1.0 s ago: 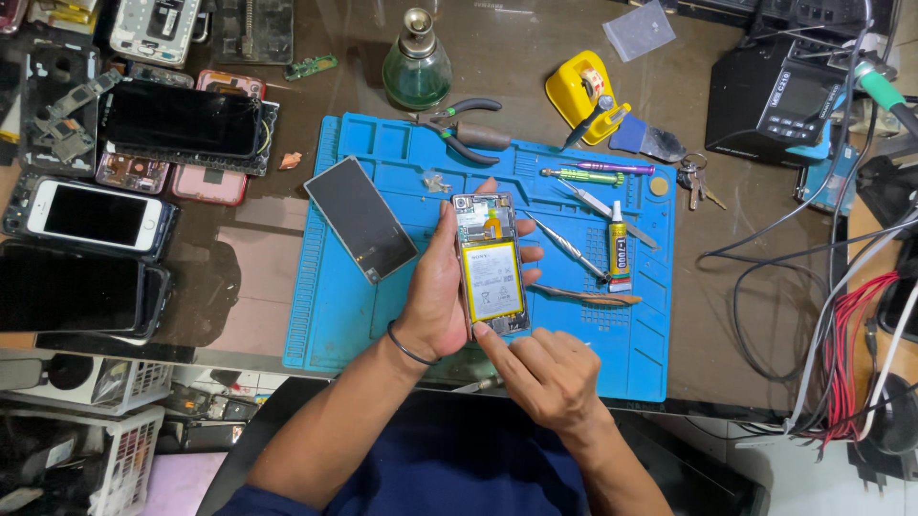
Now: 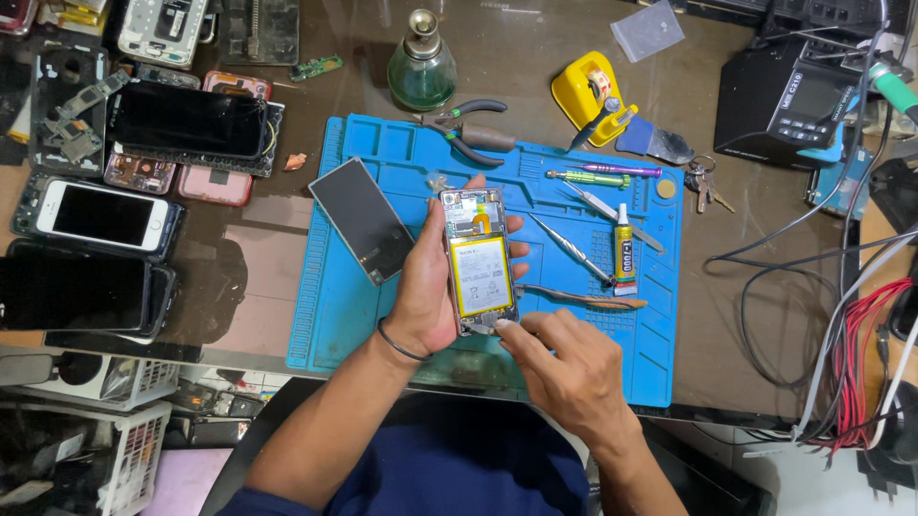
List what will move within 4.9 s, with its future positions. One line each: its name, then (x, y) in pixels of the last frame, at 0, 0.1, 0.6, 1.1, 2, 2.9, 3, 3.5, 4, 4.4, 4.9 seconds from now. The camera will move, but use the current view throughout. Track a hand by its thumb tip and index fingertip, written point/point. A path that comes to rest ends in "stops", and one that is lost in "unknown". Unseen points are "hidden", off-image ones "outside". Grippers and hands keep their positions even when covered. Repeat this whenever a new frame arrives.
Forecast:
opened smartphone with exposed battery: (479, 262) (479, 262) (484, 271) (485, 273) (499, 280) (515, 292) (515, 292) (513, 291) (520, 303) (521, 303) (510, 286)
silver metal tweezers: hidden hidden (533, 343) (535, 344) (538, 350) (547, 347) (548, 347) (565, 341) (569, 335) (585, 338) (628, 336)
left hand: (434, 202)/(482, 179) (434, 202)/(482, 178) (444, 205)/(497, 189) (443, 206)/(498, 187) (471, 211)/(527, 202) (504, 221)/(561, 226) (502, 219)/(559, 223) (500, 223)/(555, 228) (515, 219)/(575, 259) (519, 218)/(582, 268) (498, 211)/(559, 217)
right hand: (507, 335)/(503, 326) (506, 336)/(500, 325) (518, 338)/(498, 333) (509, 340)/(498, 332) (520, 344)/(500, 342) (541, 349)/(508, 344) (535, 347)/(505, 345) (520, 348)/(503, 349) (536, 372)/(516, 359) (546, 367)/(537, 367) (598, 347)/(564, 344)

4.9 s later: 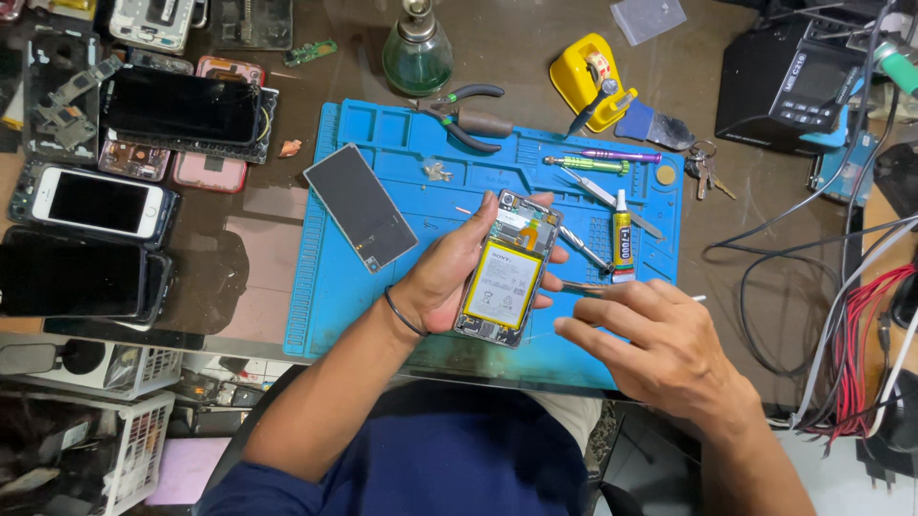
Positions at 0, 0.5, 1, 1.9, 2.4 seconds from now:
opened smartphone with exposed battery: (506, 269) (500, 248) (500, 250) (478, 239) (473, 237)
silver metal tweezers: (624, 318) (511, 365) (572, 363) (551, 324) (524, 314)
left hand: (494, 193)/(556, 200) (462, 181)/(517, 160) (456, 181)/(518, 151) (425, 171)/(485, 143) (427, 166)/(486, 147)
right hand: (594, 330)/(560, 327) (485, 339)/(478, 306) (533, 325)/(537, 310) (514, 344)/(536, 305) (523, 305)/(475, 293)

